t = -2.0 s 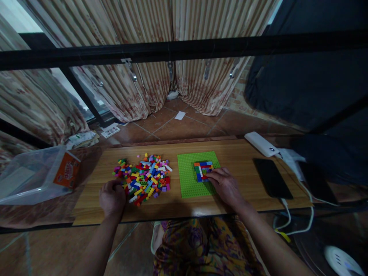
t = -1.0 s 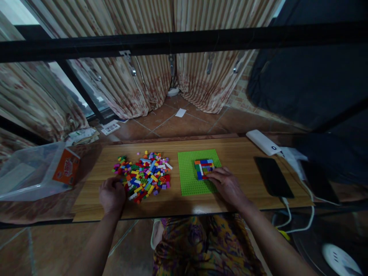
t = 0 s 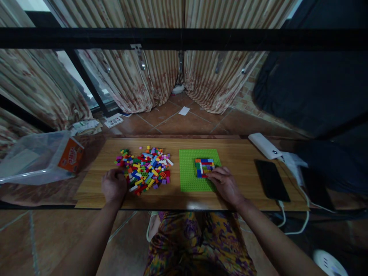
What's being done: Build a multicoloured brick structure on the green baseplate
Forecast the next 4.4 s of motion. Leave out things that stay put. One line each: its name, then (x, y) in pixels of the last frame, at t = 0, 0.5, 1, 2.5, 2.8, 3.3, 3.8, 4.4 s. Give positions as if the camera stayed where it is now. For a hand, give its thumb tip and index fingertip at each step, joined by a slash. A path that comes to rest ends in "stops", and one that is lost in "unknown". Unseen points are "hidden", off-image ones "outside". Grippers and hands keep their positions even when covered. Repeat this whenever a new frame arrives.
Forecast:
right hand: (209, 178)/(205, 177) (234, 176)/(232, 174) (178, 193)/(174, 194) (211, 190)/(213, 187) (219, 180)/(217, 177) (217, 178)/(212, 175) (217, 178)/(209, 176) (220, 172)/(219, 169)

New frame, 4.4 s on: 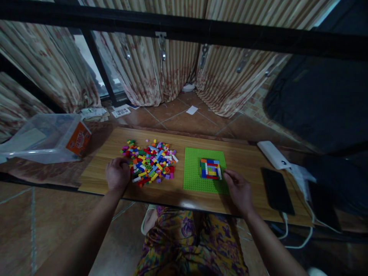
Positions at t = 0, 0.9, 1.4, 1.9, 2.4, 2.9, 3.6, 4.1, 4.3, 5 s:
green baseplate with brick structure: (205, 169) (205, 169) (205, 169) (205, 169) (205, 170) (206, 174) (218, 178) (211, 175) (211, 176) (205, 172)
right hand: (226, 175)/(224, 172) (218, 175)/(219, 172) (225, 174)/(223, 171) (220, 180)/(216, 178) (218, 179)/(216, 179) (212, 188)/(215, 179) (212, 180)/(221, 166) (214, 184)/(214, 175) (212, 188)/(219, 175) (181, 168)/(180, 159)

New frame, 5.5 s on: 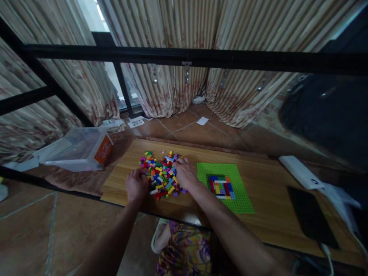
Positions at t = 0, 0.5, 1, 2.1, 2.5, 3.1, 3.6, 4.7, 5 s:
long white brick: hidden (176, 167) (218, 185) (219, 182) (217, 182) (219, 181) stops
small pink brick: hidden hidden hidden hidden hidden hidden hidden (200, 189) (234, 193)
right hand: (178, 169)/(172, 168) (177, 171)/(172, 168) (222, 189)/(219, 182) (224, 186)/(221, 185) (218, 187)/(214, 183) (217, 189)/(213, 183) (215, 196)/(210, 190) (205, 193)/(197, 189) (234, 195)/(233, 191)

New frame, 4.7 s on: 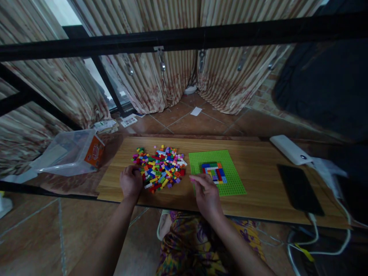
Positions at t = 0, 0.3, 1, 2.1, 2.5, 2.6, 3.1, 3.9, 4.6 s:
small pink brick: (191, 178) (224, 177) (212, 179) stops
right hand: (196, 181)/(189, 178) (224, 179)/(223, 176) (214, 180)/(211, 180) (220, 189)/(210, 181) (222, 191)/(209, 182) (222, 191)/(209, 182) (221, 188)/(216, 178) (215, 182)/(216, 179) (162, 191)/(164, 181)

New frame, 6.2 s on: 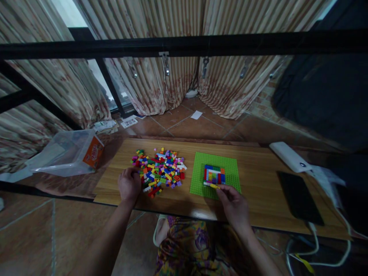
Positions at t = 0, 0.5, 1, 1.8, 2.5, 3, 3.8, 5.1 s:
long yellow brick: (214, 186) (213, 173) stops
right hand: (218, 189)/(217, 188) (218, 174)/(217, 173) (217, 174)/(216, 174) (214, 171)/(216, 168) (212, 171)/(214, 167) (222, 178)/(220, 176) (171, 190)/(170, 185) (170, 168)/(172, 168)

